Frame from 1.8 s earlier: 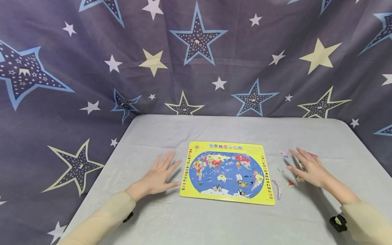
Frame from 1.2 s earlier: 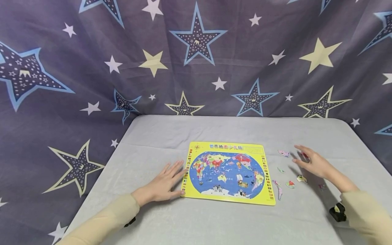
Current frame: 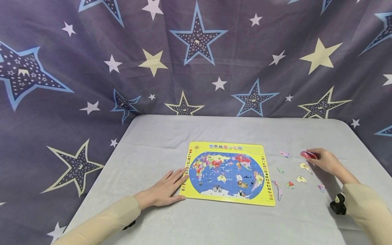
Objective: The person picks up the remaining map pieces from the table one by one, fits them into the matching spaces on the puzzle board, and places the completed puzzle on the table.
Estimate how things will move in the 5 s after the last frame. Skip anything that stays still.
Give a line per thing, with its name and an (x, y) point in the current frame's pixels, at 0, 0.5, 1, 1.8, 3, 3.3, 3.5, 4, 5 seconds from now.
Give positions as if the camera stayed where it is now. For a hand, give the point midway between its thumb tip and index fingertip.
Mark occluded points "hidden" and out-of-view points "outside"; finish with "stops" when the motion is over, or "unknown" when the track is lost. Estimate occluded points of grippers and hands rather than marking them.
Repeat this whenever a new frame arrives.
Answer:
large red and purple map piece: (308, 155) (308, 155) (308, 154) (305, 152) (281, 150) (272, 150) (268, 150) (254, 153) (243, 157)
right hand: (301, 155) (303, 155) (304, 155) (304, 149) (279, 147) (271, 147) (266, 147) (253, 151) (243, 153)

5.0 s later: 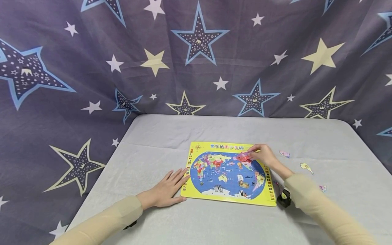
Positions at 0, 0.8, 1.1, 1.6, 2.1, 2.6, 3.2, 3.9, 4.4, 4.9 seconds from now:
right hand: (245, 153) (243, 157) (242, 157) (240, 159) (239, 159) (240, 158) (241, 157) (254, 156) (264, 152) (275, 152)

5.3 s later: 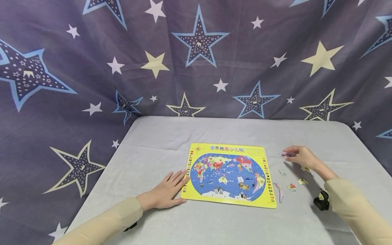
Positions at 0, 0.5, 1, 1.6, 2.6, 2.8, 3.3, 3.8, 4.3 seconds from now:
light pink map piece: (285, 154) (285, 155) (285, 156) (285, 155) (284, 155) (283, 153) (282, 151) (274, 150) (266, 152)
right hand: (280, 154) (280, 155) (280, 155) (280, 156) (282, 153) (281, 152) (280, 149) (272, 148) (264, 151)

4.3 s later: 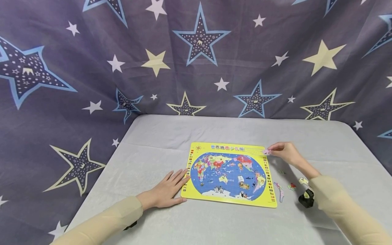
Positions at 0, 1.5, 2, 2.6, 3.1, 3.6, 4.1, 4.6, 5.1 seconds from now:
light pink map piece: (266, 151) (249, 163) stops
right hand: (265, 150) (248, 161) (246, 162) (245, 164) (245, 166) (245, 165) (245, 164) (250, 162) (263, 161)

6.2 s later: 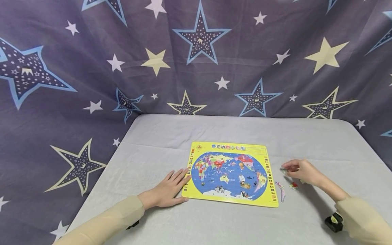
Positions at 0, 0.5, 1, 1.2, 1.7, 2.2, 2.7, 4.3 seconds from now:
small green map piece: (284, 171) (284, 171) (284, 171) (284, 171) (283, 171) (283, 172) (283, 173) (261, 168)
right hand: (278, 170) (278, 171) (278, 171) (278, 172) (278, 171) (279, 172) (279, 172) (257, 166)

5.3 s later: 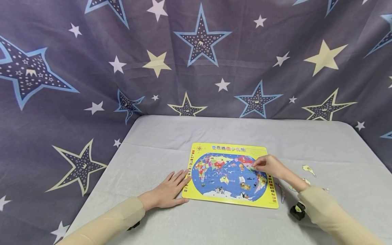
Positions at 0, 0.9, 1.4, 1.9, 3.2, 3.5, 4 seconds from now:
right hand: (249, 167) (247, 167) (246, 168) (245, 169) (261, 165) (271, 166) (287, 166)

